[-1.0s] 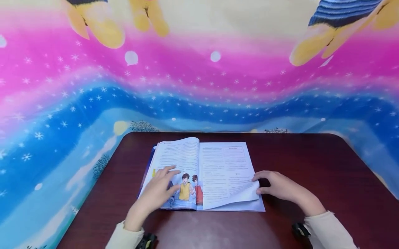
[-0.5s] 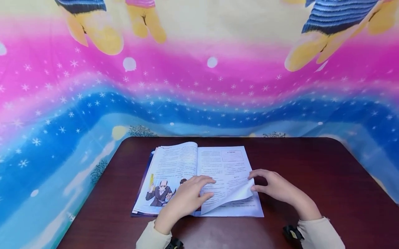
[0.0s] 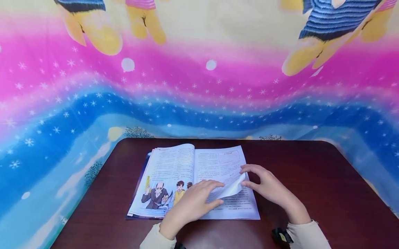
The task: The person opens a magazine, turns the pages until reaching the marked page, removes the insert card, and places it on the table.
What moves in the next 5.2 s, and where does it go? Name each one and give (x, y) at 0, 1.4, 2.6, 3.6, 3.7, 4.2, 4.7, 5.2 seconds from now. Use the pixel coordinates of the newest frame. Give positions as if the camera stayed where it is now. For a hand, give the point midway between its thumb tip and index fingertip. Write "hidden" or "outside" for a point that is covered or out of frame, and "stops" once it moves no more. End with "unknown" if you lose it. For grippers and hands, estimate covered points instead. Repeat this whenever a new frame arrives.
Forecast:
left hand: (227, 194) (211, 176) (148, 183) (143, 203) (144, 205) (143, 208) (145, 200) (159, 188)
right hand: (243, 178) (243, 173) (257, 186) (253, 198) (253, 199) (250, 200) (250, 195) (250, 194)

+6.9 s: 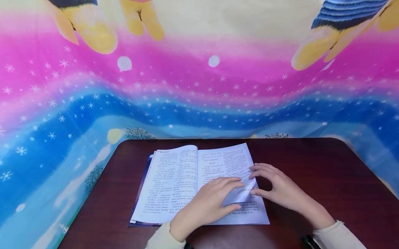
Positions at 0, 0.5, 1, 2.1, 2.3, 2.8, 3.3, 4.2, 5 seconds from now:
left hand: (246, 196) (250, 194) (253, 193) (249, 189) (247, 187) (227, 181) (176, 182) (150, 209) (149, 212)
right hand: (252, 186) (250, 184) (257, 184) (261, 180) (262, 179) (261, 181) (264, 182) (266, 195) (263, 202)

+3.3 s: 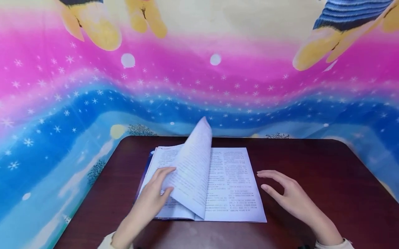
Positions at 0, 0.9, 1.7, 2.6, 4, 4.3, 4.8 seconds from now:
left hand: (176, 178) (150, 204) (149, 206) (149, 207) (187, 204) (198, 200) (218, 190)
right hand: (262, 181) (264, 194) (261, 201) (258, 206) (256, 194) (252, 188) (245, 179)

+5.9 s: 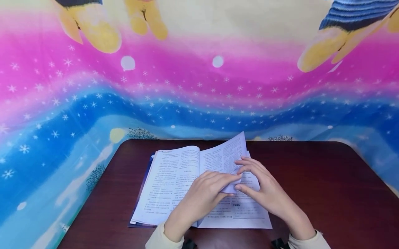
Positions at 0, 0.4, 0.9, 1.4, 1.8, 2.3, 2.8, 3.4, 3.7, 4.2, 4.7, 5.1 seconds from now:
left hand: (240, 187) (233, 181) (213, 172) (180, 181) (156, 188) (147, 203) (146, 211) (146, 212) (152, 206) (169, 202) (180, 199) (196, 196)
right hand: (239, 183) (242, 174) (249, 177) (262, 184) (266, 191) (265, 195) (260, 209) (259, 212) (259, 210) (258, 205) (257, 203) (257, 198)

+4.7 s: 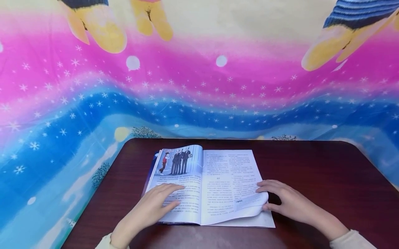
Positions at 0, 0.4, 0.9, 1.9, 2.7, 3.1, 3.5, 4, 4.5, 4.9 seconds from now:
left hand: (184, 197) (199, 194) (223, 194) (239, 189) (189, 181) (173, 184) (167, 186) (162, 194) (156, 199) (156, 204)
right hand: (260, 202) (260, 197) (256, 191) (252, 180) (261, 189) (263, 194) (266, 202) (268, 205) (266, 209) (266, 210)

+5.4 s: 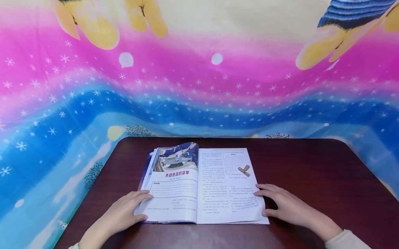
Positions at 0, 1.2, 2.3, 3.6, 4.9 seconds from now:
left hand: (151, 209) (183, 198) (244, 189) (200, 179) (155, 192)
right hand: (260, 205) (254, 188) (245, 181) (255, 186) (262, 206)

